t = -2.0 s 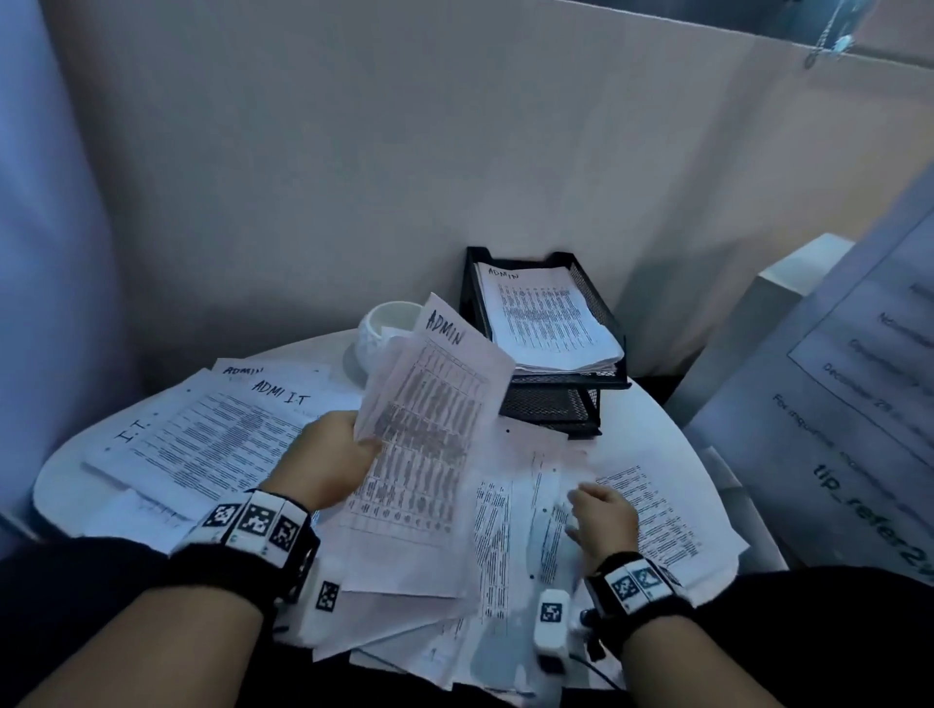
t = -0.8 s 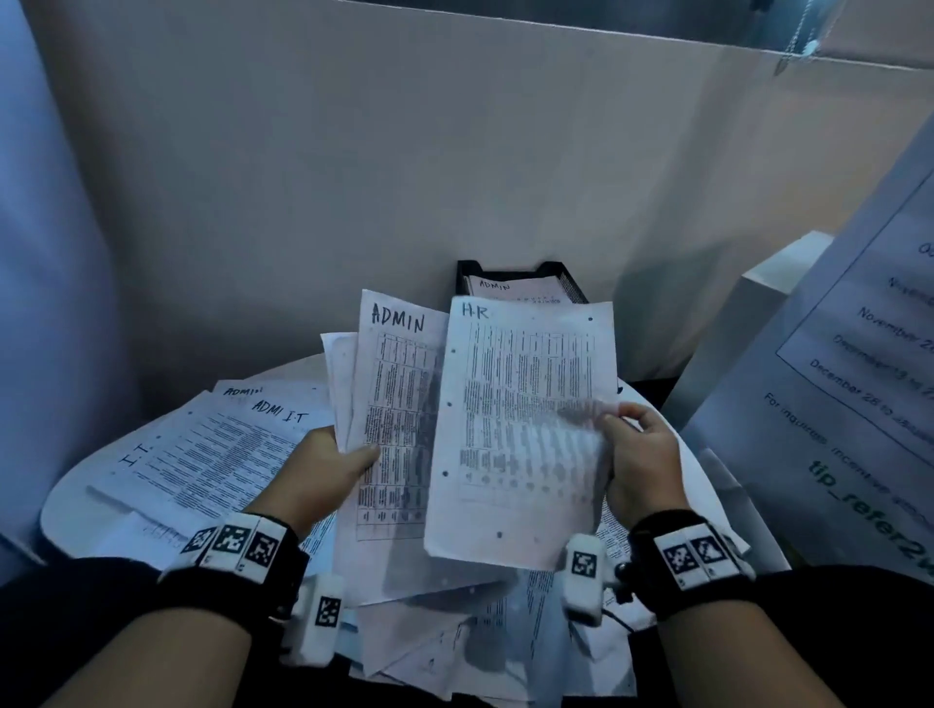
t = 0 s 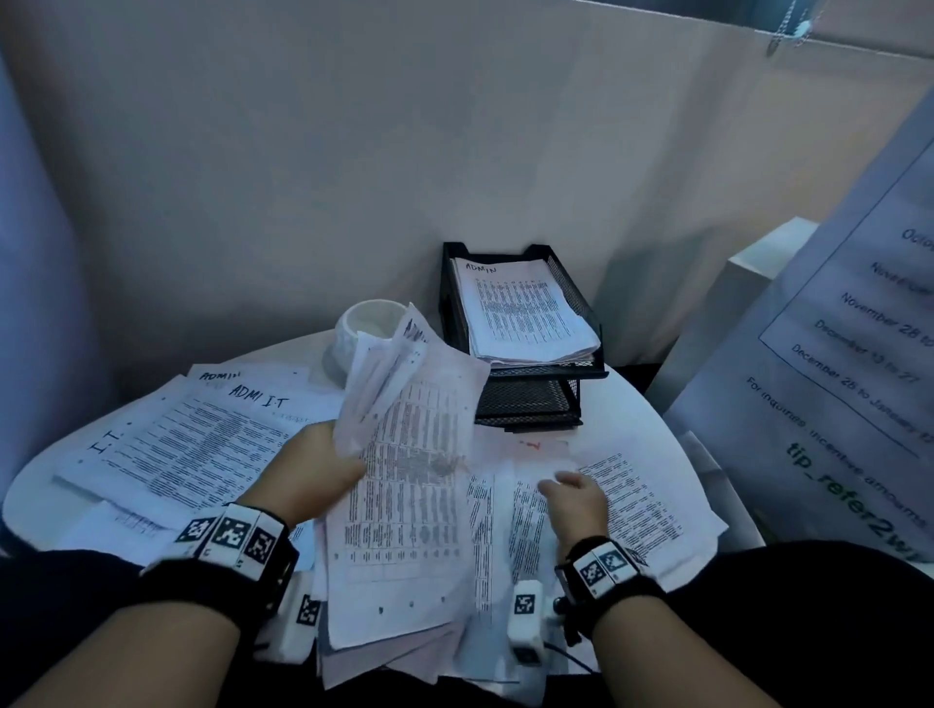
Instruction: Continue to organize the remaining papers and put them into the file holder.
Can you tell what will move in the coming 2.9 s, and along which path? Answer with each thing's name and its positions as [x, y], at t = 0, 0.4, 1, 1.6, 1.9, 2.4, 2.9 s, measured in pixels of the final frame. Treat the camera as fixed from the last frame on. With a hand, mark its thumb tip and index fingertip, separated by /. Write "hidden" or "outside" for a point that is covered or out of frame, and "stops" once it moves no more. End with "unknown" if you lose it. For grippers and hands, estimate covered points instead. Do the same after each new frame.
stack of papers headed ADMIN: [372, 401] [353, 390] [323, 368] [377, 371] [458, 410] [457, 459] [452, 429]
sheet marked HR in black: [406, 489] [396, 486] [392, 444] [394, 333] hidden hidden hidden
sheet marked ADMIN: [525, 533] [522, 518] [567, 371] [449, 446] [462, 410] [457, 462] [467, 451]
left hand: [354, 464]/[359, 457] [339, 459]/[338, 459] [331, 419]/[338, 408] [380, 392]/[415, 404] [398, 415]/[405, 415] [390, 464]/[401, 444] [400, 438]/[395, 471]
right hand: [540, 488]/[552, 480] [547, 486]/[544, 495] [640, 341]/[644, 336] [529, 409]/[542, 399] [545, 380]/[537, 377] [526, 443]/[528, 427] [517, 471]/[526, 454]

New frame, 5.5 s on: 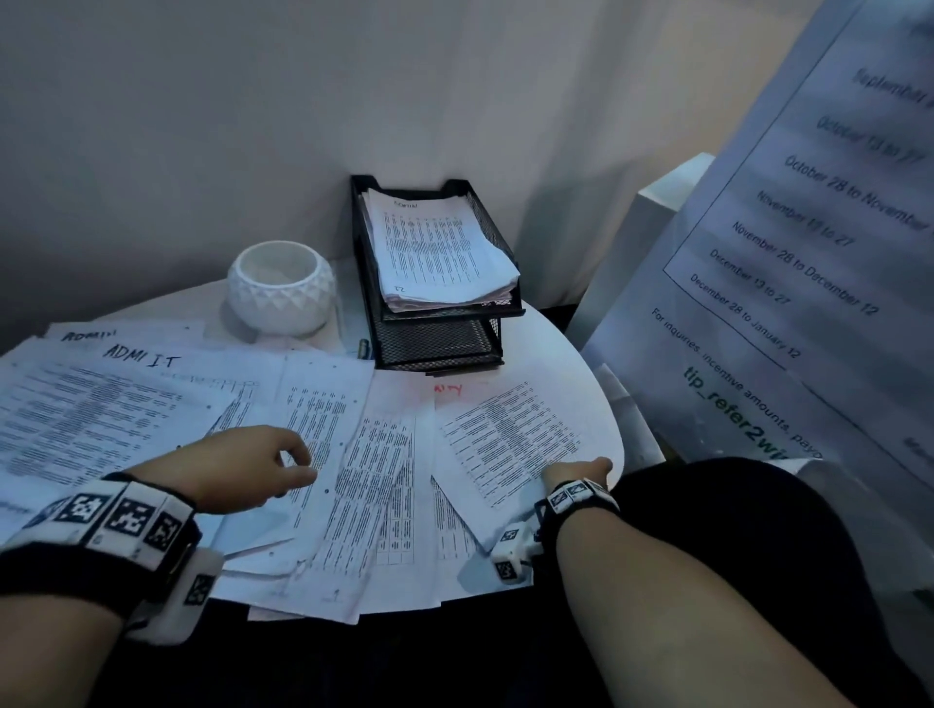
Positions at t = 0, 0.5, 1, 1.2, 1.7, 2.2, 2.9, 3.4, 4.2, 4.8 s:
unlabelled printed sheet: [511, 445] [506, 442] [502, 432] [516, 405] [371, 369] [291, 384] [286, 400] [243, 382] [272, 216] [210, 193]
sheet marked PRIORITY in red: [455, 526] [455, 526] [455, 526] [455, 526] [455, 526] [455, 526] [456, 420] [420, 320] [297, 382] [257, 362]
sheet marked I.T: [409, 504] [409, 504] [409, 504] [409, 504] [409, 504] [409, 504] [409, 504] [409, 504] [406, 486] [424, 454]
left hand: [321, 471]/[311, 471] [321, 472]/[312, 469] [311, 483]/[310, 466] [313, 468]/[312, 456] [289, 380]/[286, 383] [270, 383]/[277, 391] [228, 395]/[235, 417] [219, 380]/[238, 383] [240, 394]/[244, 409] [189, 384]/[202, 397]
right hand: [555, 464]/[577, 475] [525, 471]/[592, 432] [550, 452]/[583, 438] [547, 426]/[538, 427] [439, 386]/[439, 392] [471, 424]/[486, 414] [491, 402]/[485, 408] [506, 316]/[506, 299] [434, 435]/[447, 425] [462, 402]/[458, 409]

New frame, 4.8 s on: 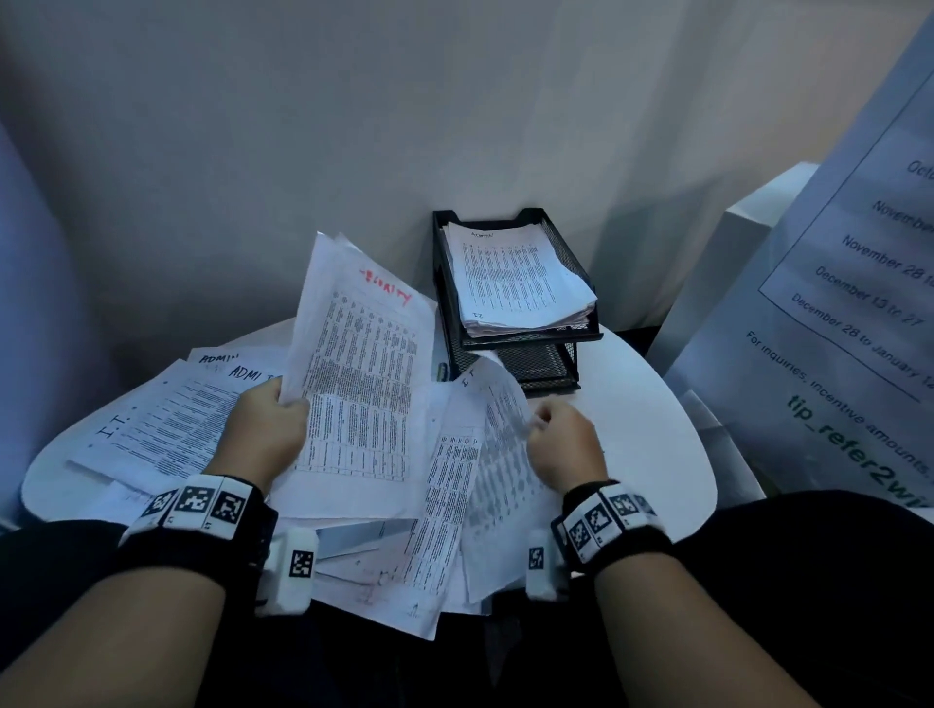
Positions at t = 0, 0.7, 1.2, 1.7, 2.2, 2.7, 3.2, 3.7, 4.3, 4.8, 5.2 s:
sheet marked PRIORITY in red: [362, 382] [353, 319] hidden hidden hidden hidden hidden hidden hidden hidden hidden
sheet marked I.T: [504, 474] [454, 366] [332, 347] [329, 349] [342, 360] [366, 324] [390, 291] [410, 215] hidden hidden hidden
sheet marked H.R. in blue: [438, 511] [438, 511] [438, 511] [420, 509] [474, 462] [488, 382] [451, 418] [436, 349] [418, 419] [387, 347] [418, 406]
left hand: [301, 401]/[311, 412] [348, 376]/[370, 385] [301, 374]/[302, 385] [293, 377]/[295, 388] [304, 388]/[308, 396] [340, 393]/[351, 395] [384, 370]/[406, 405] [347, 402]/[346, 410] [330, 447]/[335, 451] [338, 404]/[341, 410] [355, 416]/[358, 427]
right hand: [540, 425]/[535, 432] [512, 400]/[517, 398] [498, 457]/[509, 449] [472, 468]/[486, 462] [526, 405]/[533, 411] [585, 344]/[583, 334] [513, 409]/[513, 394] [497, 367]/[494, 348] [468, 424]/[458, 397] [485, 429]/[511, 419] [481, 480]/[482, 477]

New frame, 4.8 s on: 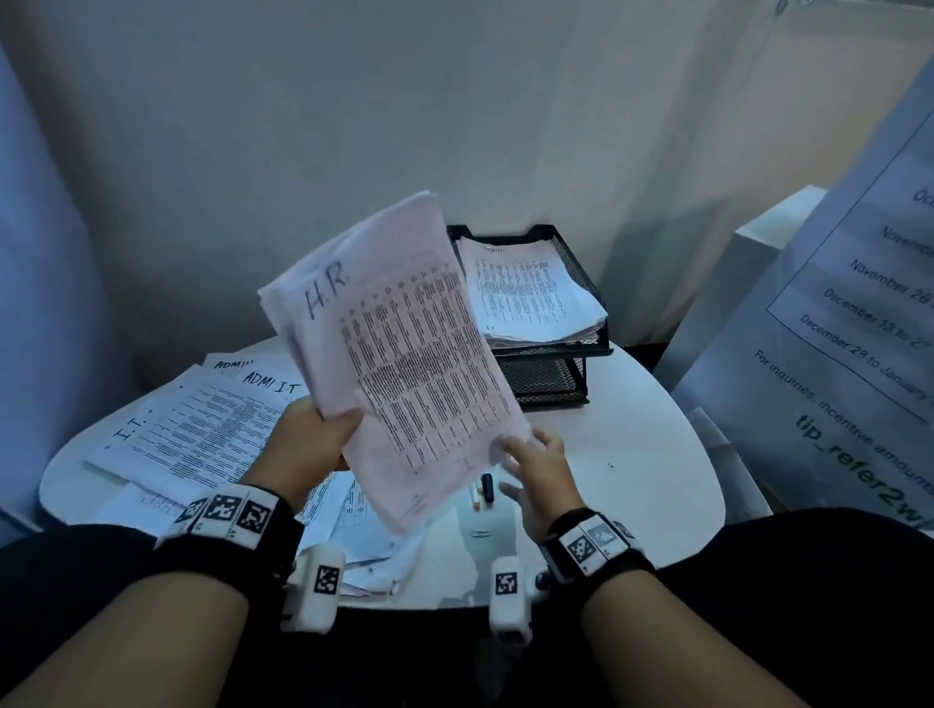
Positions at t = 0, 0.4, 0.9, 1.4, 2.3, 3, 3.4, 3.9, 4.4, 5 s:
sheet marked H.R. in blue: [401, 358] [430, 416] [530, 395] [525, 384] [535, 376] stops
hole-punched sheet marked H-R: [365, 533] [365, 533] [365, 533] [365, 533] [365, 533] [417, 435] [458, 454] [452, 435] [461, 402] [452, 299]
hole-punched sheet marked I.T.: [197, 438] [197, 438] [197, 438] [197, 438] [197, 438] [197, 438] [215, 435] [190, 479] [420, 426] [440, 429]
left hand: [357, 413]/[359, 419] [373, 425]/[375, 436] [402, 465]/[394, 474] [395, 467]/[388, 470] [347, 450]/[348, 455] [313, 452]/[318, 449] [291, 507]/[259, 466] [306, 433]/[317, 434] [471, 411]/[486, 376] [403, 378]/[397, 376]
right hand: [498, 441]/[524, 432] [492, 492]/[494, 489] [566, 456]/[568, 444] [556, 384]/[547, 378] [450, 436]/[467, 435] [547, 413]/[541, 422] [550, 449]/[541, 441] [534, 433]/[527, 433] [490, 428]/[475, 405] [517, 412]/[511, 387]

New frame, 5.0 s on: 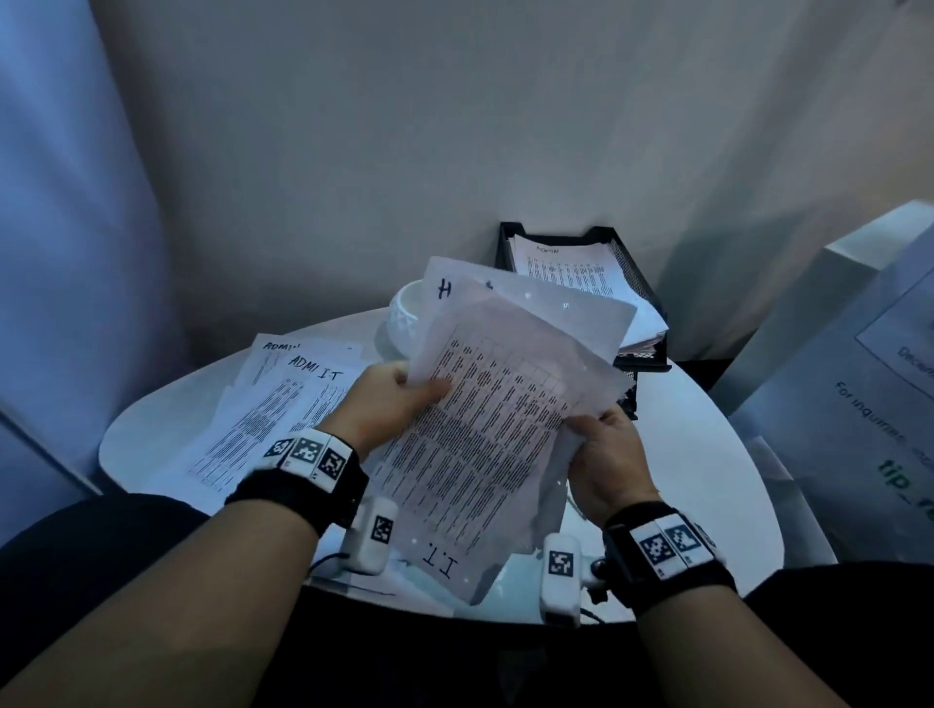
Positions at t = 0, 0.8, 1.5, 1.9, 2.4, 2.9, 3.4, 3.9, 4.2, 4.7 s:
hole-punched sheet marked H-R: [525, 314] [280, 180] [266, 188] [247, 181] [270, 192] [326, 214] [254, 225] [313, 233] [327, 255] [377, 398]
hole-punched sheet marked I.T.: [482, 438] [307, 335] [293, 328] [276, 327] [295, 344] [393, 369] [365, 346] [402, 314] [422, 316] [441, 351]
sheet marked IT: [299, 409] [299, 409] [307, 513] [325, 497] [397, 454] [507, 452] [567, 416] [492, 419] [509, 403] [553, 403]
left hand: [448, 381]/[441, 377] [237, 273]/[228, 316] [217, 281]/[224, 307] [194, 282]/[204, 306] [231, 290]/[243, 306] [317, 332]/[322, 346] [291, 338]/[289, 343] [355, 349]/[355, 333] [389, 341]/[388, 348] [358, 330]/[372, 345]
right hand: [563, 427]/[559, 400] [417, 464]/[417, 449] [342, 467]/[357, 479] [336, 478]/[357, 477] [491, 467]/[486, 458] [544, 479]/[548, 474] [577, 462]/[574, 446] [527, 460]/[518, 455] [555, 445]/[557, 430] [596, 431]/[595, 423]

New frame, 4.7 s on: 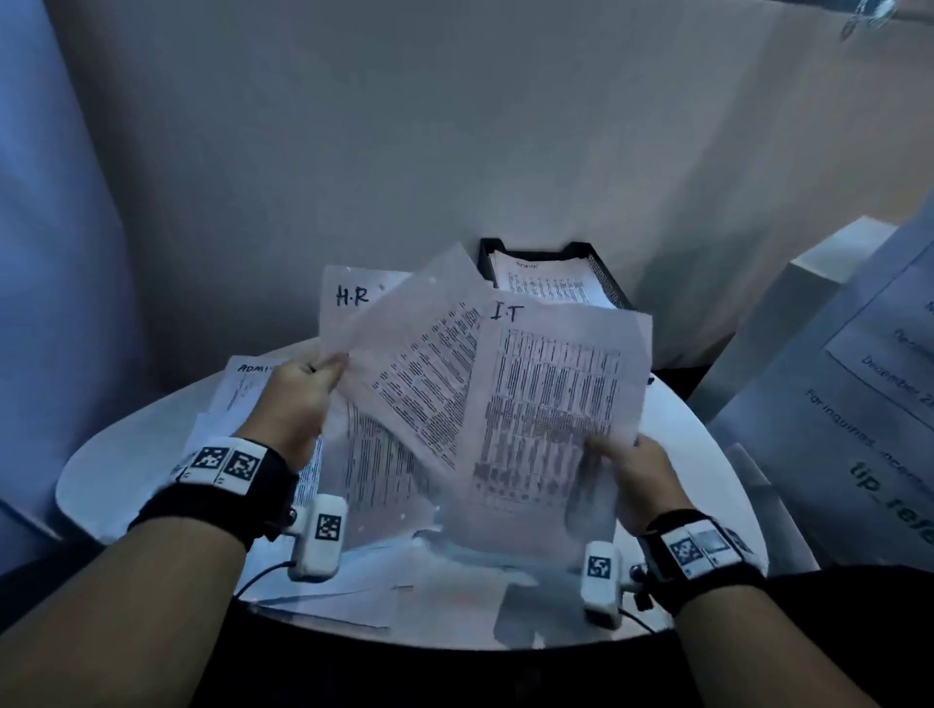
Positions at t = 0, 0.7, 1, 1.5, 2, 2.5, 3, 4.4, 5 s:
hole-punched sheet marked H-R: [365, 423] [364, 357] [352, 421] [374, 453] [395, 485] [404, 334] hidden hidden hidden
hole-punched sheet marked I.T.: [430, 372] [414, 436] [425, 492] [424, 504] [470, 353] [477, 419] hidden hidden hidden
sheet marked IT: [547, 423] [548, 421] [489, 412] [443, 403] [490, 324] [509, 282] [361, 371] [392, 407] [393, 418]
printed sheet with table: [438, 454] [438, 454] [438, 454] [438, 454] [438, 454] [438, 454] [438, 454] [562, 386] [555, 413]
left hand: [344, 353]/[358, 368] [319, 340]/[338, 352] [383, 357]/[398, 371] [432, 414]/[430, 420] [407, 408]/[410, 414] [394, 370]/[419, 375] [325, 353]/[321, 359] [335, 395]/[341, 399] [341, 400]/[347, 386]
right hand: [587, 448]/[585, 439] [604, 430]/[599, 431] [556, 372]/[550, 385] [489, 333]/[498, 366] [548, 325]/[548, 361] [542, 430]/[534, 420] [479, 417]/[489, 413] [676, 419]/[667, 422] [666, 445]/[660, 441]

